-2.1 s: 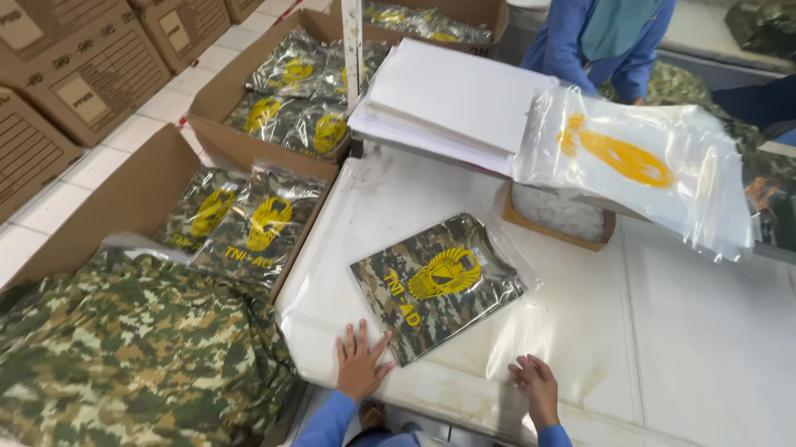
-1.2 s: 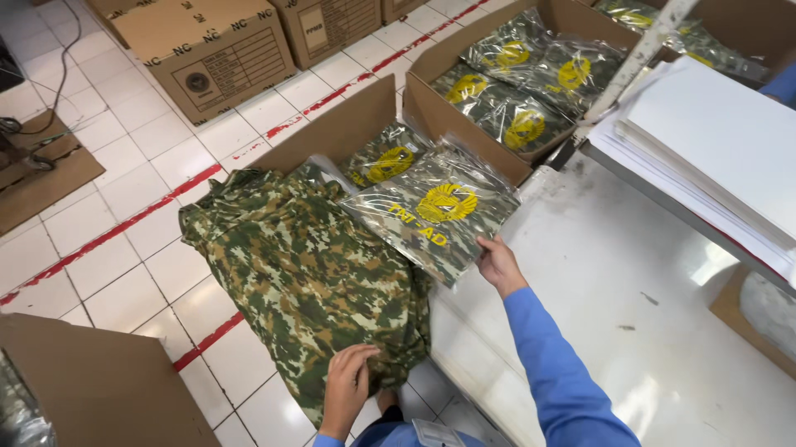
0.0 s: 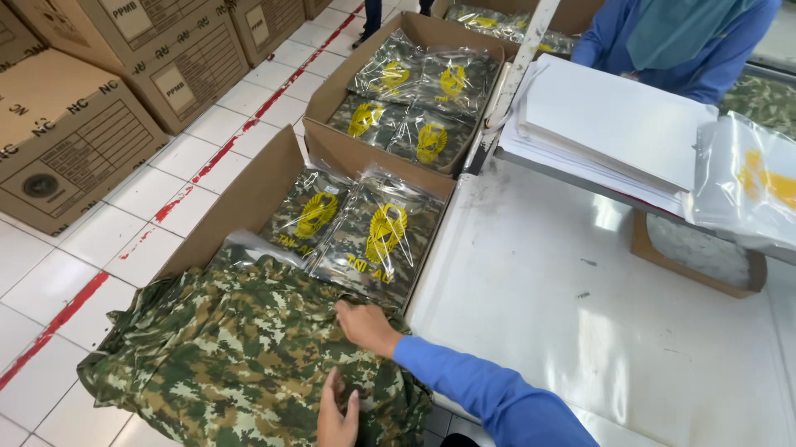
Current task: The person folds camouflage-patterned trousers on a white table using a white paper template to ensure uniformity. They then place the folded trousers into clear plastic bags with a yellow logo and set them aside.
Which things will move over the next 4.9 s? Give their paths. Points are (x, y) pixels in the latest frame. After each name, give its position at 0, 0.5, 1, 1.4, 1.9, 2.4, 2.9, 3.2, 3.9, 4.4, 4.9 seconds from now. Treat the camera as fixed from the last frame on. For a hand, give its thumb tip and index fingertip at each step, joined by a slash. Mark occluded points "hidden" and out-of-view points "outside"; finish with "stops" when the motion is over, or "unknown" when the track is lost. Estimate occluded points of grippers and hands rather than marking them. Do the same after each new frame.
camouflage garment: (255, 360) outside outside outside (620, 371) (607, 380) (603, 385) (605, 390) (600, 363) (600, 360) (588, 354)
left hand: (358, 395)/(332, 379) outside outside outside (486, 325)/(471, 310) (486, 385)/(471, 374) (508, 369)/(499, 347) (526, 315)/(520, 290) (492, 376)/(479, 347) (507, 378)/(492, 349) (500, 377)/(490, 350)
right hand: (340, 330)/(339, 330) outside outside outside outside/(718, 442) outside outside (732, 383)/(739, 368) outside (603, 366)/(600, 344) (608, 242)/(604, 233)

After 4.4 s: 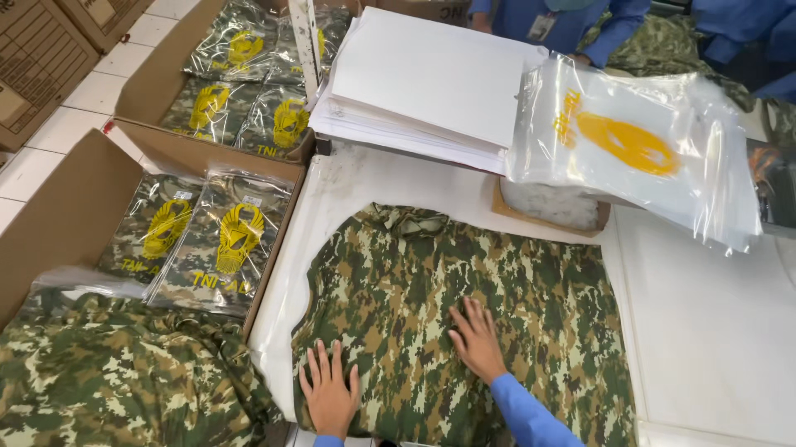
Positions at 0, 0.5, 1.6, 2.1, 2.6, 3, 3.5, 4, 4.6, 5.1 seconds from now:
camouflage garment: (460, 329) (451, 325) (498, 329) (498, 329) (498, 329) (498, 329) (498, 329) (498, 329) (498, 329) (489, 318)
white paper template sheet: (429, 77) (429, 77) (429, 77) (436, 70) (410, 330) (415, 358) (391, 319) (388, 322) (384, 324) (383, 356)
left hand: (357, 375)/(338, 349) (350, 375)/(337, 350) (349, 373)/(336, 351) (351, 367)/(337, 346) (316, 392)/(308, 359) (318, 389)/(300, 364) (304, 398)/(289, 375) (354, 382)/(339, 358) (351, 383)/(340, 356) (348, 233)/(346, 225)
right hand: (453, 339)/(455, 315) (459, 206)/(455, 197) (482, 135)/(484, 112) (510, 149)/(495, 137) (508, 402)/(490, 387) (502, 373)/(504, 363) (468, 355)/(471, 346) (466, 356)/(469, 346) (461, 354)/(468, 355) (591, 264)/(605, 259)

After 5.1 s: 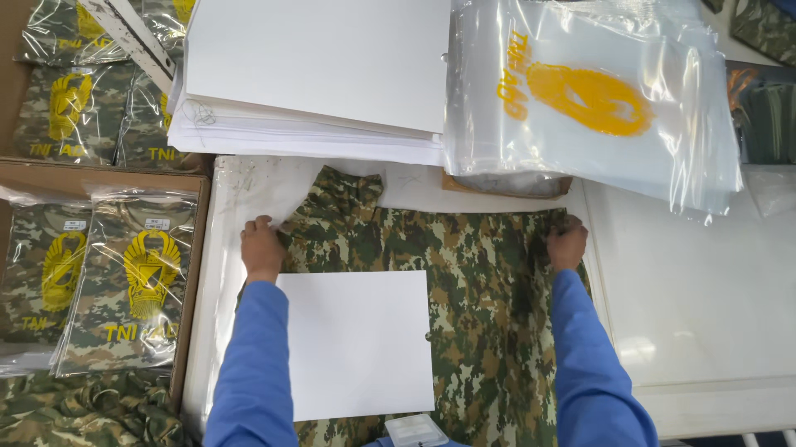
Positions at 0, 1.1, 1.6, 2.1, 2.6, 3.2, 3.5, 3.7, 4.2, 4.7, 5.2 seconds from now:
camouflage garment: (448, 317) (446, 350) (447, 372) (447, 341) (450, 375) (430, 373) (431, 349) (420, 358) (409, 357) (410, 351) (423, 333)
left hand: (275, 242)/(271, 233) (276, 340)/(278, 338) (298, 362)/(293, 351) unknown
right hand: (555, 231)/(570, 223) (365, 292)/(367, 270) (558, 404)/(554, 398) (616, 441)/(607, 446) (640, 415)/(640, 389) (413, 308)/(403, 298) (318, 335)/(330, 301) (326, 311)/(336, 292) (312, 356)/(304, 344) (285, 348)/(290, 342) (462, 182)/(457, 171)

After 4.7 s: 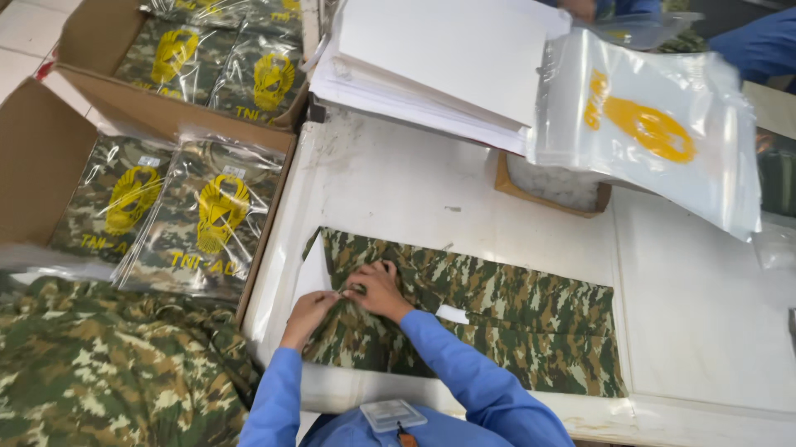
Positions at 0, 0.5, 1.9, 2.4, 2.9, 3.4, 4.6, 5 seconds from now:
camouflage garment: (466, 317) (462, 314) (454, 303) (458, 304) (464, 311) (433, 309) (364, 301) (352, 308)
left hand: (344, 311)/(338, 304) (334, 317)/(319, 314) (333, 317)/(321, 310) (334, 317)/(323, 311) (333, 318)/(324, 314) (305, 315)/(301, 309) (366, 382)/(353, 364) (330, 359)/(310, 356)
right hand: (347, 300)/(351, 296) (522, 184)/(519, 174) (347, 306)/(344, 303) (331, 302)/(329, 304) (346, 319)/(337, 311) (416, 324)/(408, 297) (395, 289)/(385, 252) (436, 315)/(443, 303)

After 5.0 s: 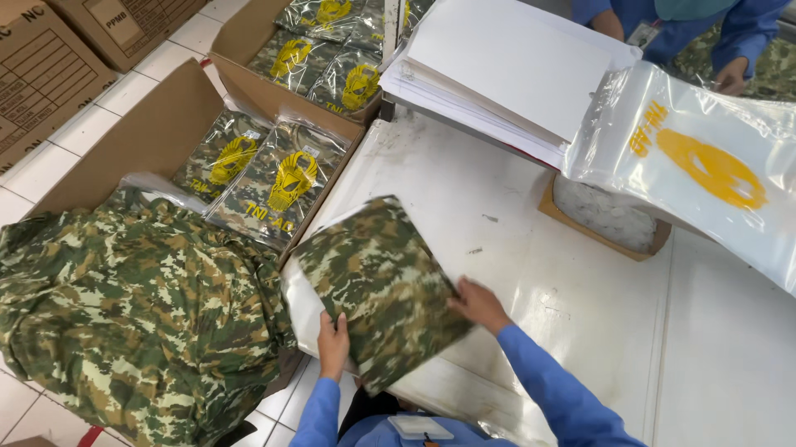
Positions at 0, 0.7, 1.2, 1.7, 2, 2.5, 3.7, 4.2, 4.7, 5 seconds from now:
camouflage garment: (379, 292) (407, 316) (425, 266) (450, 250) (445, 259) stops
clear plastic bag with yellow logo: (699, 168) (699, 168) (699, 168) (699, 168) (699, 168) (706, 171) (707, 130) (688, 141) (654, 144) (504, 263)
left hand: (345, 320)/(331, 316) (375, 233)/(366, 232) (386, 200)/(379, 196) (382, 325)/(414, 318) (400, 348)/(407, 330) (404, 342)/(409, 328) (408, 342)/(412, 327) (615, 231)/(649, 195) (671, 244)/(651, 205) (494, 290)/(495, 279)
right hand: (450, 313)/(460, 304) (469, 252)/(472, 258) (498, 219)/(500, 217) (511, 333)/(502, 326) (628, 268)/(634, 243) (697, 245)/(682, 222) (780, 121)/(774, 121) (673, 147)/(669, 139) (635, 202)/(626, 196) (538, 318)/(529, 303)

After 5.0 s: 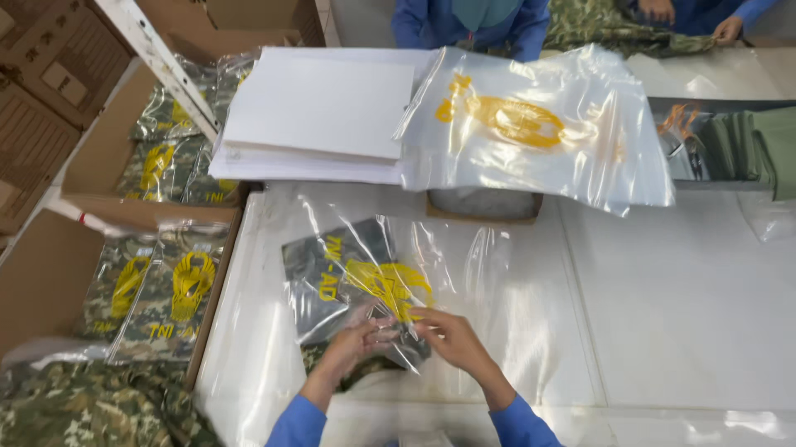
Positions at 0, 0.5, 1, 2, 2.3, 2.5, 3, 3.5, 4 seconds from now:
clear plastic bag with yellow logo: (392, 283) (365, 313) (355, 311) (328, 317) (330, 309) (328, 303) (113, 257) (303, 215) (312, 219)
left hand: (374, 321)/(380, 305) (377, 366)/(365, 336) (393, 384)/(386, 352) (363, 375)/(364, 367) (314, 369)/(320, 357) (282, 358)/(289, 358) (74, 331)/(85, 327) (276, 245)/(274, 234) (285, 260)/(286, 252)
right hand: (423, 330)/(413, 318) (458, 339)/(460, 336) (441, 368)/(446, 364) (388, 378)/(399, 356) (398, 370)/(394, 359) (370, 330)/(366, 323) (227, 212)/(222, 213) (377, 210)/(378, 211) (390, 234)/(391, 237)

